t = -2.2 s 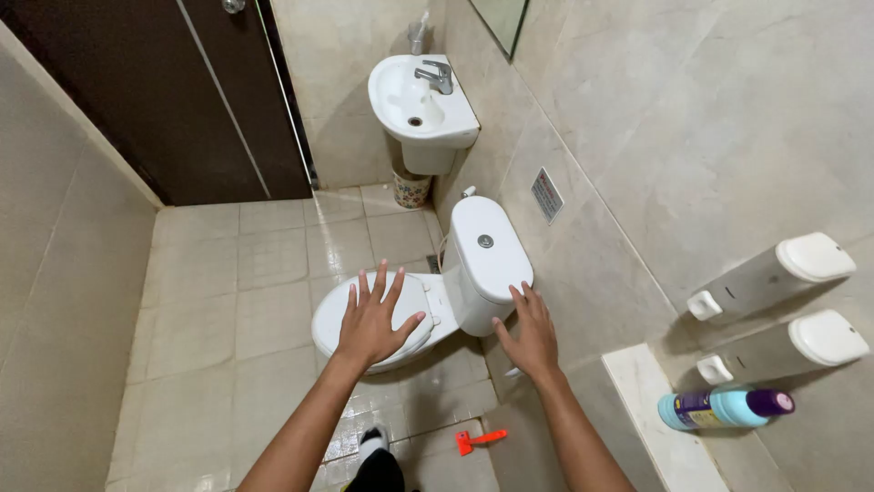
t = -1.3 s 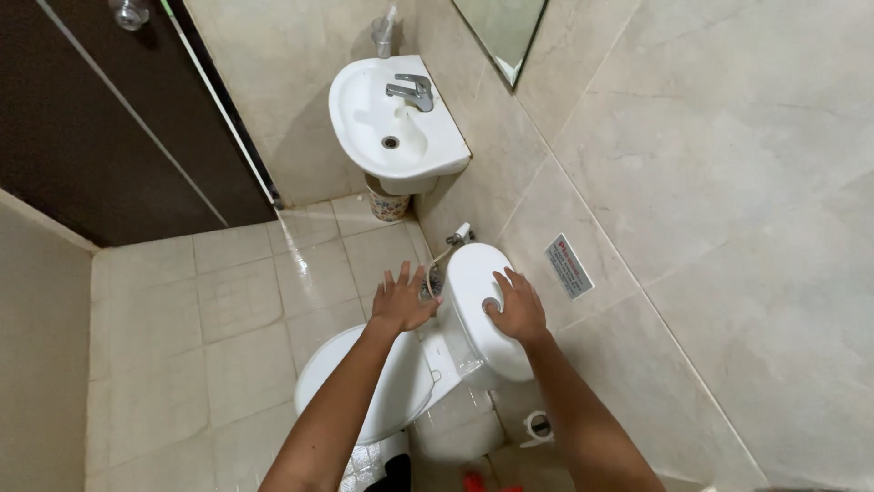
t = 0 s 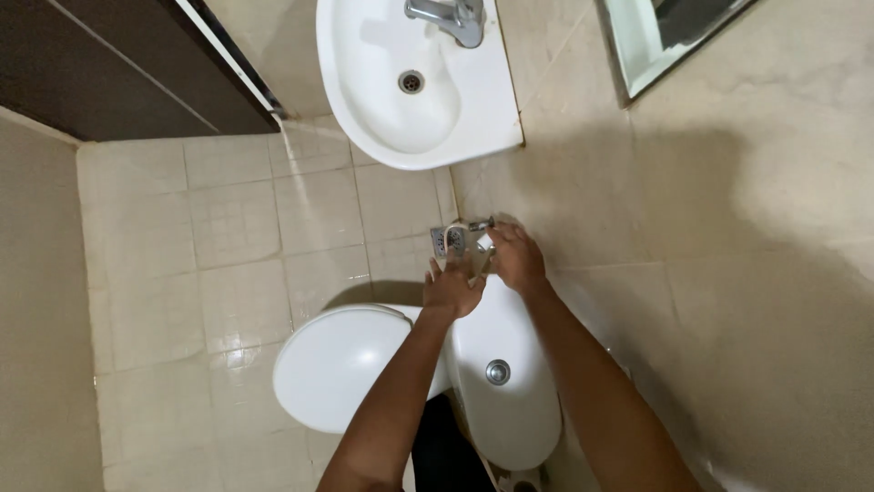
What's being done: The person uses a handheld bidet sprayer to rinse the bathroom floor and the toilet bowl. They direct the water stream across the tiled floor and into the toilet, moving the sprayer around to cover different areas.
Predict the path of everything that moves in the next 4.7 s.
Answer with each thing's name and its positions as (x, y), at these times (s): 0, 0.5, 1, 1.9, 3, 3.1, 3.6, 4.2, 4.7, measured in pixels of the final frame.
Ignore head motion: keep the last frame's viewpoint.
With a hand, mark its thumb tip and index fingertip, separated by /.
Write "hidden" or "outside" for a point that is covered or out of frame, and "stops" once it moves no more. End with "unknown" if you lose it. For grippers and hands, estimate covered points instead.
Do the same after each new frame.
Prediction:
white handheld bidet sprayer: (485, 243) (479, 257) (481, 257) (443, 261) (355, 396) (336, 411) outside outside outside
left hand: (484, 278)/(465, 248) (482, 259)/(469, 239) (477, 261)/(471, 240) (440, 311)/(423, 275) outside outside outside outside unknown
right hand: (494, 258)/(488, 228) (479, 241)/(472, 231) (482, 242)/(481, 238) (442, 301)/(446, 278) outside outside outside outside outside

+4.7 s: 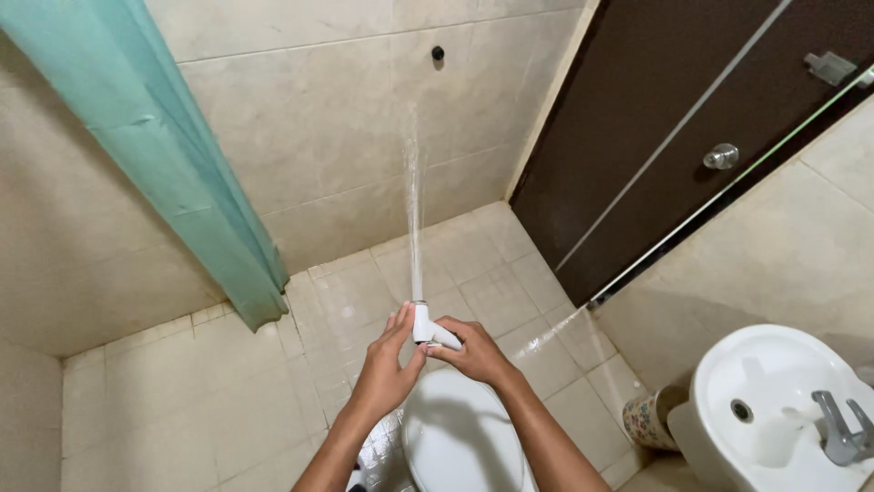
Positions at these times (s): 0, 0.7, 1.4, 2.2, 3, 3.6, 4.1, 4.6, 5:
white handheld bidet sprayer: (430, 329) (408, 317) (396, 292) (394, 286) (416, 274) (424, 317) (424, 347) (407, 337) (405, 334)
left hand: (424, 347)/(413, 304) (407, 323)/(389, 292) (390, 301)/(379, 270) (386, 300)/(380, 266) (408, 287)/(406, 258) (417, 328)/(412, 295) (415, 360)/(411, 326) (400, 353)/(395, 319) (397, 350)/(390, 317)
right hand: (425, 350)/(429, 335) (405, 341)/(413, 325) (391, 314)/(396, 284) (395, 309)/(404, 275) (407, 304)/(413, 269) (414, 347)/(419, 314) (412, 378)/(420, 342) (401, 366)/(403, 330) (400, 357)/(400, 329)

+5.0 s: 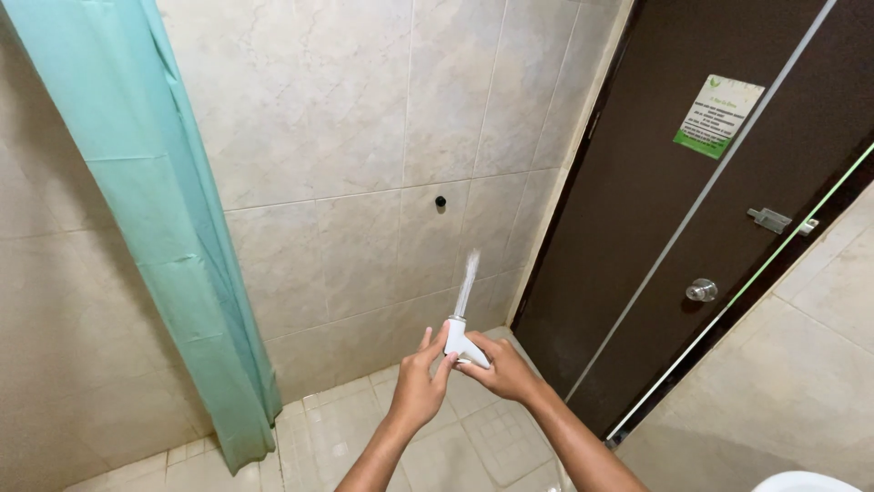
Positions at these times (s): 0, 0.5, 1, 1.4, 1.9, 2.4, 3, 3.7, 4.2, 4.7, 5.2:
white handheld bidet sprayer: (463, 343) (460, 342) (463, 338) (456, 341) (453, 342) (442, 329) (437, 325) (432, 324) (435, 339) (432, 363) (427, 368)
left hand: (454, 358)/(449, 324) (452, 356)/(447, 325) (455, 352)/(449, 320) (449, 356)/(439, 325) (448, 359)/(436, 327) (438, 348)/(426, 317) (432, 341)/(422, 313) (428, 340)/(419, 309) (429, 355)/(420, 325) (425, 377)/(418, 347) (419, 382)/(413, 350)
right hand: (456, 366)/(457, 340) (454, 365)/(453, 344) (457, 362)/(456, 340) (452, 364)/(448, 339) (456, 364)/(449, 335) (450, 350)/(438, 322) (437, 353)/(437, 325) (430, 352)/(429, 322) (432, 366)/(433, 341) (431, 388)/(432, 365) (425, 390)/(428, 370)

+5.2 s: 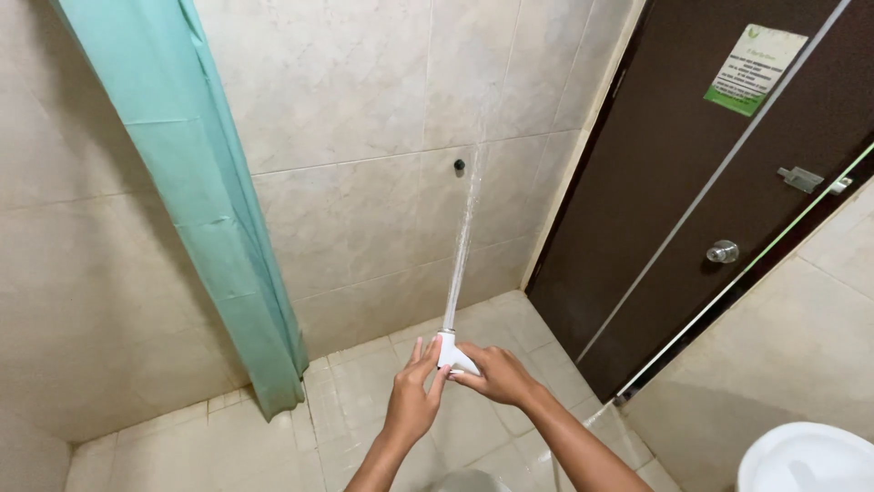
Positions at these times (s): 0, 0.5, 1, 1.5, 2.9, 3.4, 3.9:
white handheld bidet sprayer: (455, 354) (457, 347) (452, 343) (450, 339) (443, 315) stops
left hand: (447, 370)/(440, 337) (449, 361)/(443, 329) (443, 359)/(438, 328) (442, 356)/(438, 324) (435, 325)/(433, 299) stops
right hand: (453, 377)/(454, 356) (452, 368)/(455, 346) (448, 366)/(450, 342) (444, 367)/(447, 336) (435, 335)/(439, 306) (434, 331)/(437, 303) (429, 336)/(432, 306)

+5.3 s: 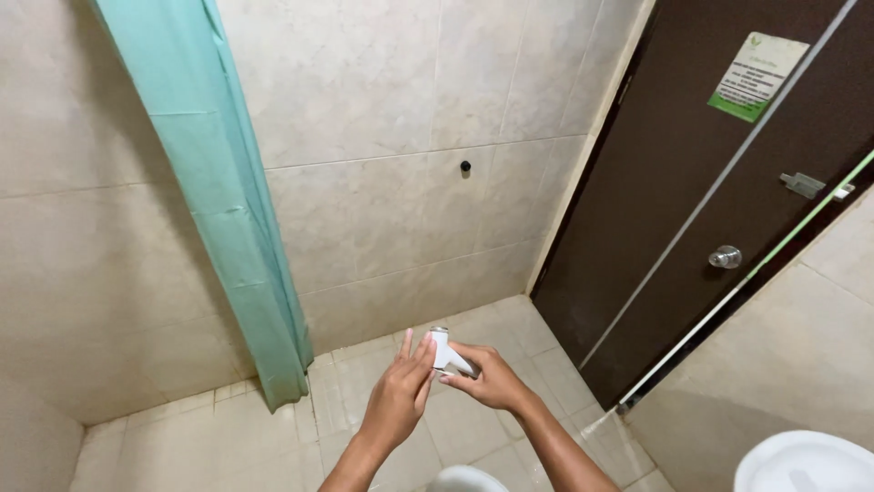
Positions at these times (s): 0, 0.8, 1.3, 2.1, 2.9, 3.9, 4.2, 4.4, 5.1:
white handheld bidet sprayer: (448, 354) (421, 374) (386, 392) (365, 408) (413, 403) (426, 412) (433, 411) (434, 408) (432, 403)
left hand: (431, 374)/(436, 342) (409, 400)/(408, 366) (378, 422)/(371, 385) (357, 436)/(350, 402) (402, 432)/(400, 396) (415, 437)/(415, 402) (421, 435)/(421, 400) (421, 431)/(421, 397) (422, 425)/(424, 391)
right hand: (442, 380)/(437, 344) (424, 395)/(412, 359) (394, 415)/(377, 376) (367, 433)/(351, 394) (408, 441)/(402, 396) (421, 440)/(415, 414) (426, 440)/(423, 413) (428, 437)/(422, 405) (425, 434)/(420, 403)

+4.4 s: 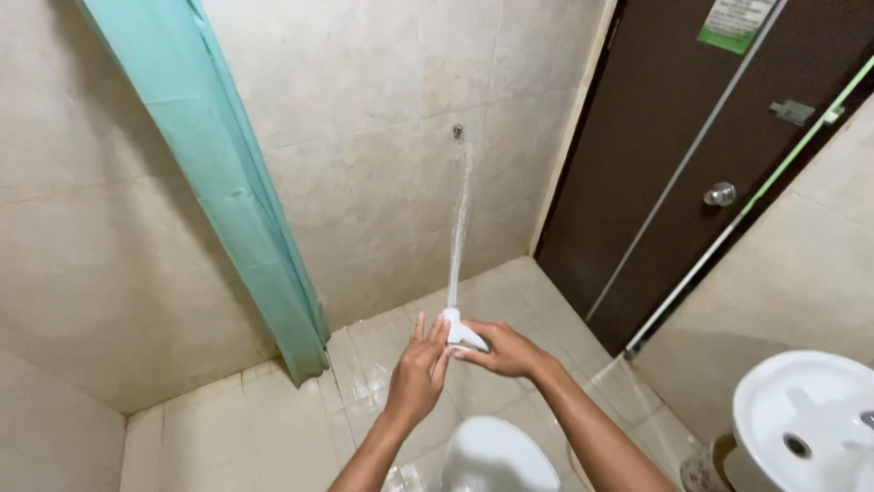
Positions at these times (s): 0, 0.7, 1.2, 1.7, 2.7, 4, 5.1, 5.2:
white handheld bidet sprayer: (460, 332) (459, 328) (456, 333) (451, 344) (464, 325) (458, 314) (454, 335) (453, 329)
left hand: (448, 354)/(448, 322) (449, 348)/(450, 318) (447, 352)/(448, 322) (441, 364)/(443, 333) (451, 338)/(458, 313) (446, 324)/(453, 301) (440, 347)/(447, 320) (440, 341)/(446, 314)
right hand: (455, 357)/(448, 330) (452, 355)/(447, 329) (449, 359)/(445, 335) (443, 369)/(440, 348) (453, 340)/(455, 327) (447, 326)/(448, 316) (443, 354)/(448, 335) (444, 348)/(448, 329)

